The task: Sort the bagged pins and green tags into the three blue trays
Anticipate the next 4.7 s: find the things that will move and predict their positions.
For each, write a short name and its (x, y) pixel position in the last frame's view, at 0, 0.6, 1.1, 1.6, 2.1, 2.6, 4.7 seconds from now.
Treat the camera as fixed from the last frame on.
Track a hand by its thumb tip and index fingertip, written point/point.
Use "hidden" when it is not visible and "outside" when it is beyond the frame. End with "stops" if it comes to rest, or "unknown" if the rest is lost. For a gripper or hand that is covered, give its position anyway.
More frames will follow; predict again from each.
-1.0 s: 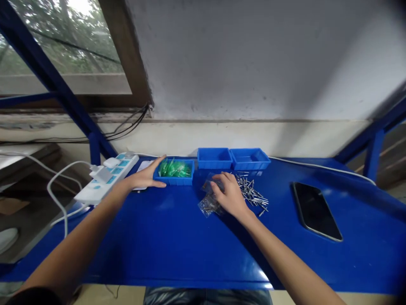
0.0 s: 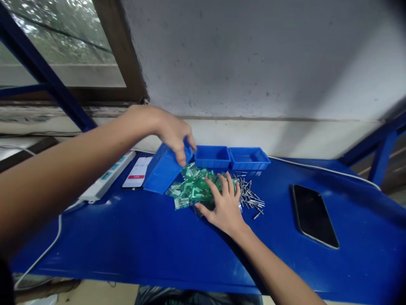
blue plastic tray: (213, 157) (213, 157) (213, 157) (213, 157) (210, 161) (209, 173) (213, 172)
blue plastic tray: (249, 158) (249, 158) (249, 158) (249, 158) (250, 161) (255, 174) (255, 172)
blue plastic tray: (166, 166) (176, 155) (180, 158) (178, 158) (174, 161) (170, 170) (172, 171)
heap of green bags: (197, 187) (195, 222) stops
left hand: (188, 132)/(187, 135) (167, 159)/(163, 149) (197, 182)/(194, 174) (197, 166)/(196, 151) (198, 167)/(200, 154) (195, 181)/(198, 167) (156, 208)/(153, 203)
right hand: (198, 204)/(206, 180) (207, 195)/(214, 177) (225, 165)/(229, 155) (229, 163)/(229, 158) (225, 166)/(226, 165) (226, 176)/(227, 176) unknown

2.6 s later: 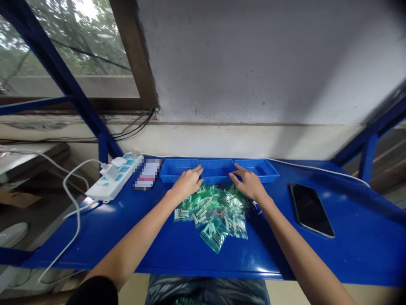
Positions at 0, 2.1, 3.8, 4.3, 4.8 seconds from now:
small green bag of pins: hidden (171, 201) (205, 180) (200, 181) (177, 167)
left hand: (202, 180)/(204, 168) (168, 205)/(164, 201) unknown

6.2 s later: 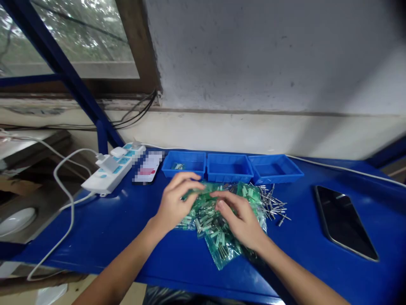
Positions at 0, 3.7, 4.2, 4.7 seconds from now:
small green bag of pins: (198, 191) (205, 185) (205, 183) (206, 187)
left hand: (196, 188)/(200, 186) (195, 178)/(198, 183) (195, 178)/(197, 183) (193, 187)/(195, 190)

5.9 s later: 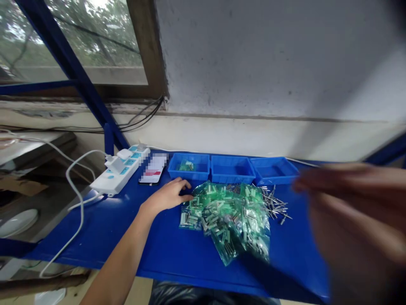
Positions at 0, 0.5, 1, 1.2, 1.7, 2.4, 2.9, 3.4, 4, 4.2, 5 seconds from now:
small green bag of pins: hidden hidden hidden (198, 194) (215, 180) (215, 180) (210, 182) (217, 184) (205, 182) (186, 153) (194, 164)
left hand: (192, 196)/(192, 190) (194, 194)/(192, 193) (198, 196)/(194, 190) (196, 189)/(195, 188) (202, 189)/(214, 191) (206, 185)/(208, 184) (202, 178)/(210, 187) (208, 190)/(217, 187) (200, 178)/(201, 182) (185, 159)/(187, 157) (204, 197)/(204, 193)

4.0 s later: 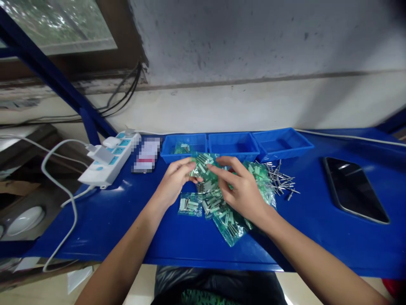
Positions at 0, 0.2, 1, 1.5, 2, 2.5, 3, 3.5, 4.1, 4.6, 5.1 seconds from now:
small green bag of pins: (202, 165) (177, 132) (188, 146) (188, 146) (188, 146) (188, 146) (188, 146) (188, 146) (188, 146) hidden hidden
small green bag of pins: hidden hidden (209, 174) (207, 170) (216, 173) (210, 179) (210, 173) (214, 172) (203, 172) (187, 147) (187, 147)
left hand: (196, 161)/(198, 165) (175, 140)/(178, 138) (203, 181)/(203, 177) (195, 164)/(196, 167) (206, 171)/(208, 162) (203, 163)/(208, 185) (206, 170)/(207, 158) (207, 175)/(211, 180) (199, 161)/(201, 164) (199, 161)/(199, 152) (204, 174)/(208, 169)
right hand: (223, 178)/(207, 168) (222, 176)/(210, 164) (222, 171)/(216, 168) (223, 166)/(217, 160) (227, 164)/(224, 156) (226, 180)/(210, 172) (223, 183)/(209, 179) (226, 162)/(223, 174) (218, 184)/(205, 179) (221, 176)/(215, 173) (220, 174)/(214, 174)

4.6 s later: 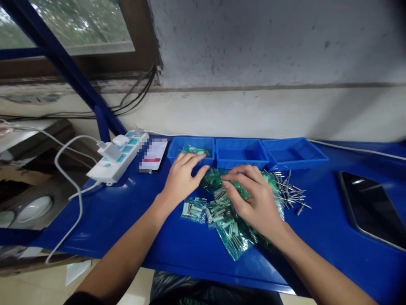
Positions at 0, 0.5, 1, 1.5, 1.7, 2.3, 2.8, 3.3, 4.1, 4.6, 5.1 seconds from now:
small green bag of pins: hidden (215, 179) (228, 171) (219, 177) (218, 172) (216, 172) (188, 149) stops
small green bag of pins: hidden hidden hidden hidden hidden hidden (216, 181) (212, 183) (230, 170) (215, 165) (228, 169)
left hand: (205, 165)/(206, 156) (210, 179)/(214, 174) (214, 181)/(225, 181) (213, 171)/(215, 175) (212, 174)/(218, 170) (207, 164)/(210, 174) (209, 172)/(209, 167) (206, 180)/(200, 177) (222, 178)/(223, 179) (203, 164)/(207, 163) (215, 179)/(228, 174)
right hand: (228, 183)/(222, 180) (227, 181)/(221, 180) (234, 171)/(233, 188) (234, 186)/(218, 177) (234, 173)/(226, 179) (228, 184)/(218, 177) (234, 175)/(228, 171) (224, 184)/(219, 181) (230, 176)/(225, 179) (227, 185)/(218, 172) (238, 170)/(235, 173)

